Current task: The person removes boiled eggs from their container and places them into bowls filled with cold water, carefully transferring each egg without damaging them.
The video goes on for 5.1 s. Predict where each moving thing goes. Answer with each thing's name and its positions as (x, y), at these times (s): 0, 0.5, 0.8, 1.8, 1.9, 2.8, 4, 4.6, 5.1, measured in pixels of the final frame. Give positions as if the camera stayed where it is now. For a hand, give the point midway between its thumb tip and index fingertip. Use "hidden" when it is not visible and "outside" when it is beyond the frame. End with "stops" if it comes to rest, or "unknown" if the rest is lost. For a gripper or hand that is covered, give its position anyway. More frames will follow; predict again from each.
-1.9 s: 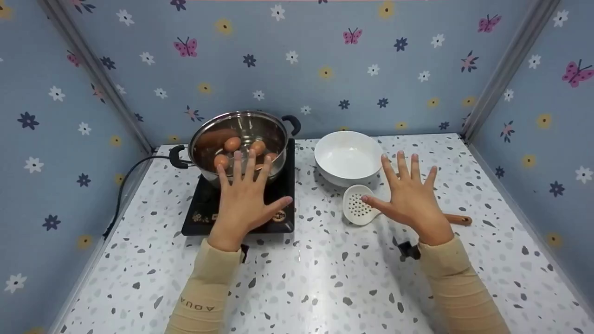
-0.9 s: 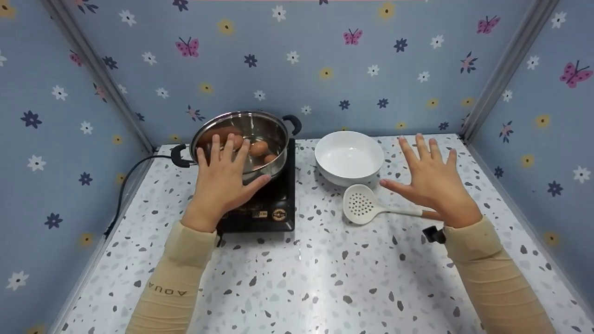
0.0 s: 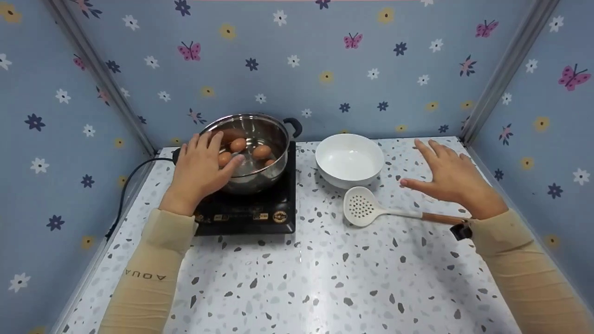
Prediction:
left hand: (226, 140) (212, 135) (206, 133) (185, 126) (182, 126) (173, 153) (178, 153) stops
right hand: (400, 157) (409, 162) (415, 168) (426, 203) (427, 206) (427, 216) stops

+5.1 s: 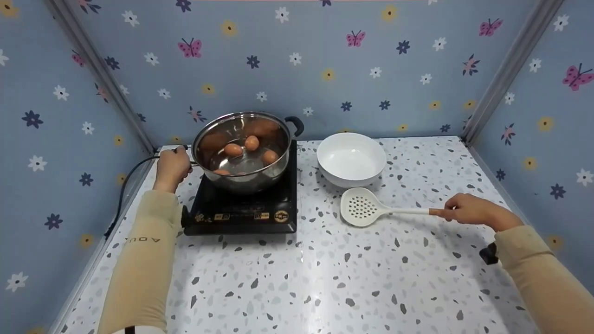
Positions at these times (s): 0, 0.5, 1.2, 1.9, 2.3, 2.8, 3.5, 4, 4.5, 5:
white slotted spoon with wooden handle: (392, 211) (388, 208) (380, 188) (378, 171) (376, 164) (369, 151) (351, 136) (335, 132) (325, 125) (314, 119)
right hand: (432, 213) (429, 211) (422, 196) (419, 182) (417, 176) (409, 164) (392, 151) (375, 145) (364, 139) (353, 132)

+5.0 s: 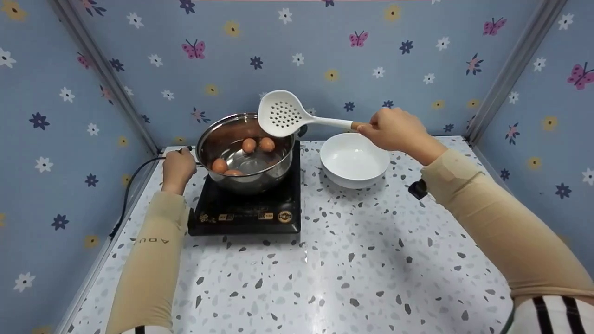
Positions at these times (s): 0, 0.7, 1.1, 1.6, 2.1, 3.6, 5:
white slotted spoon with wooden handle: (318, 120) (307, 121) (299, 127) (292, 131) (287, 137) (272, 155) (266, 160)
brown egg: (233, 173) (233, 173) (233, 173) (233, 173) (233, 173) (220, 168) (229, 165)
right hand: (357, 133) (343, 129) (333, 132) (327, 133) (317, 136) (297, 143) (296, 150)

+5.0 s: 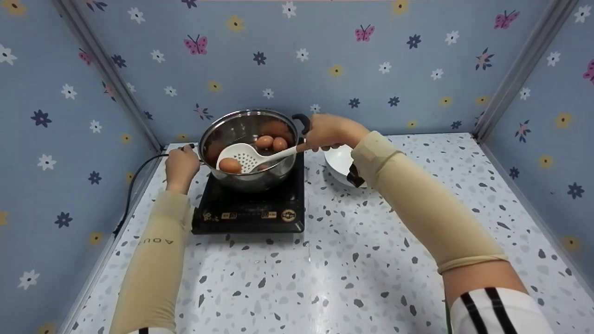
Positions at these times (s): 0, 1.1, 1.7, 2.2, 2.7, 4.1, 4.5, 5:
white slotted spoon with wooden handle: (269, 158) (281, 146) (295, 141) (304, 136) (316, 132) (359, 123) (370, 125) (382, 132)
brown egg: (230, 165) (240, 147) (255, 139) (264, 131) (276, 125) (318, 112) (330, 114) (342, 120)
right hand: (300, 148) (318, 141) (331, 138) (343, 136) (357, 132) (398, 128) (408, 130) (417, 138)

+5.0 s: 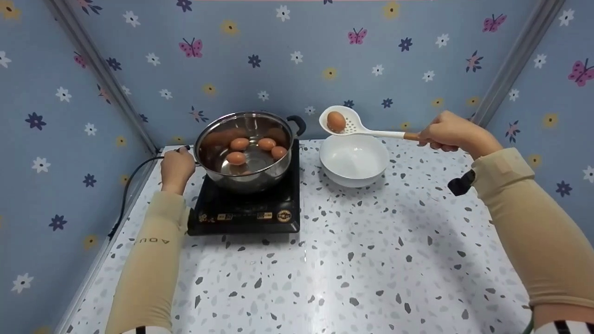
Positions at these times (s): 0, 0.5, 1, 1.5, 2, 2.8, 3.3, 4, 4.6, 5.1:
white slotted spoon with wooden handle: (375, 133) (379, 144) (379, 155) (377, 165) (377, 165) (381, 156) (382, 148) (378, 134) (364, 117) (343, 112)
brown egg: (336, 122) (341, 133) (342, 147) (339, 162) (337, 168) (342, 167) stops
right hand: (409, 138) (413, 150) (412, 160) (411, 169) (412, 170) (413, 162) (413, 156) (410, 143) (399, 126) (381, 120)

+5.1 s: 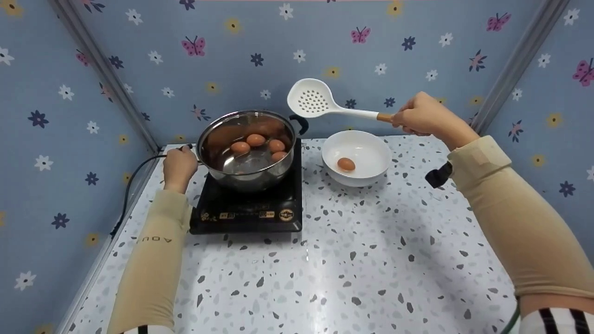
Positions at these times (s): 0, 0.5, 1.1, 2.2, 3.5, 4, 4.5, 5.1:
white slotted spoon with wooden handle: (346, 111) (323, 114) (304, 121) (293, 129) (285, 144) (276, 155) (269, 160) (265, 158)
brown egg: (279, 157) (279, 157) (279, 157) (279, 157) hidden (221, 169) (234, 171) (225, 163)
right hand: (384, 120) (361, 120) (333, 126) (317, 127) (307, 127) (299, 135) (293, 147) (294, 148)

